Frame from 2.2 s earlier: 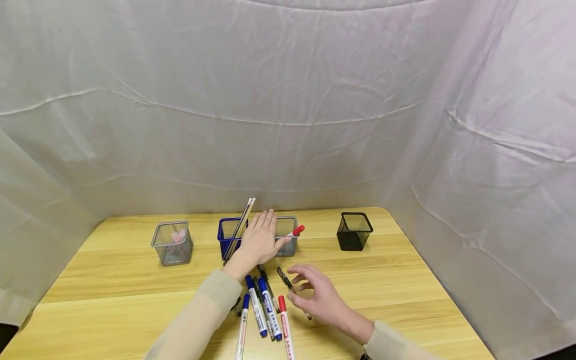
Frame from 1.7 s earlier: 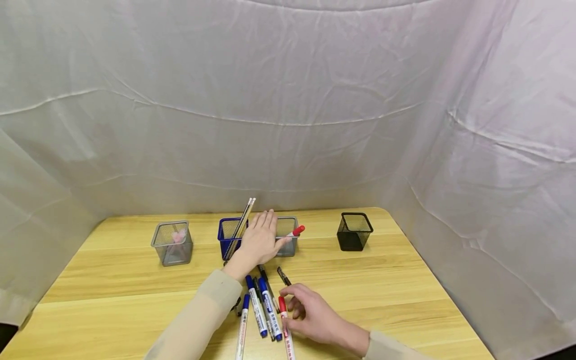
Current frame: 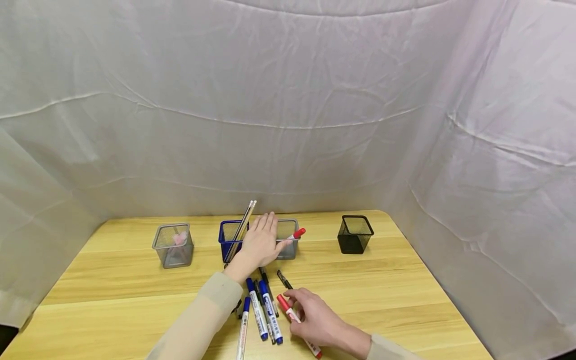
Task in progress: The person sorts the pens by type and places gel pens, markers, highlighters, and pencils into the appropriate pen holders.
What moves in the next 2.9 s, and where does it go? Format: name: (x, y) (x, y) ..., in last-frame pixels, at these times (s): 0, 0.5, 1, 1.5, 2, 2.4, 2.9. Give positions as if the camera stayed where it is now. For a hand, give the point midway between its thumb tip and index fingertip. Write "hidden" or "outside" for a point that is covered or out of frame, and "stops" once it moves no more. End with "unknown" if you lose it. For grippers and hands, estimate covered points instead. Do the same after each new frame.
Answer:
white marker with red cap: (299, 326) (298, 313) (299, 299) (301, 278) (305, 253) (306, 235) (306, 221)
right hand: (288, 310) (292, 297) (295, 285) (301, 264) (310, 243) (314, 227) (316, 213)

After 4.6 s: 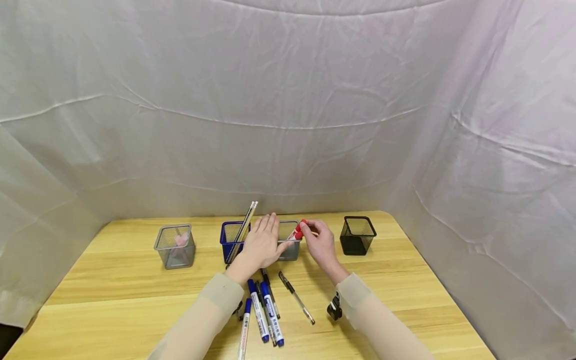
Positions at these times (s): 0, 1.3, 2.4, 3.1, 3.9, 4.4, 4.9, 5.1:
white marker with blue cap: (272, 314) (272, 314) (272, 314) (275, 310) (277, 309) (281, 304) (288, 290) (291, 284)
right hand: (303, 223) (307, 239) (275, 311) (275, 314) (282, 314) (288, 311) (294, 302) (295, 294)

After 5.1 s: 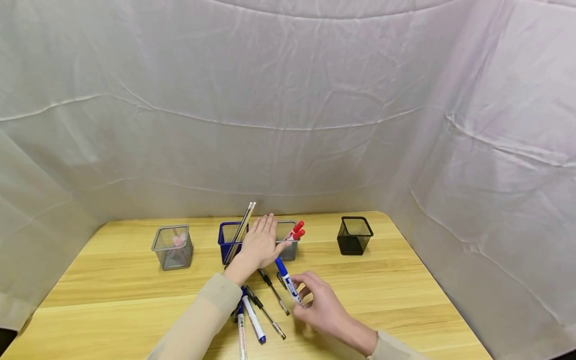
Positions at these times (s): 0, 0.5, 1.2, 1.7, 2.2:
white marker with blue cap: (290, 284) (299, 268) (313, 240) (311, 226) (305, 213)
right hand: (294, 293) (299, 271) (313, 241) (313, 223) (308, 207)

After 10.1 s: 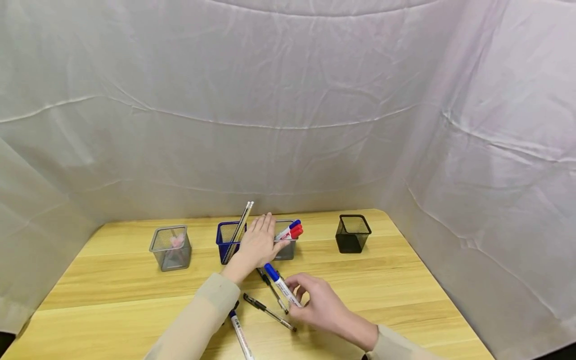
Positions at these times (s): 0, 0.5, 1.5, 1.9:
white marker with blue cap: (284, 286) (297, 263) (307, 226) (297, 224)
right hand: (290, 297) (295, 269) (307, 223) (300, 218)

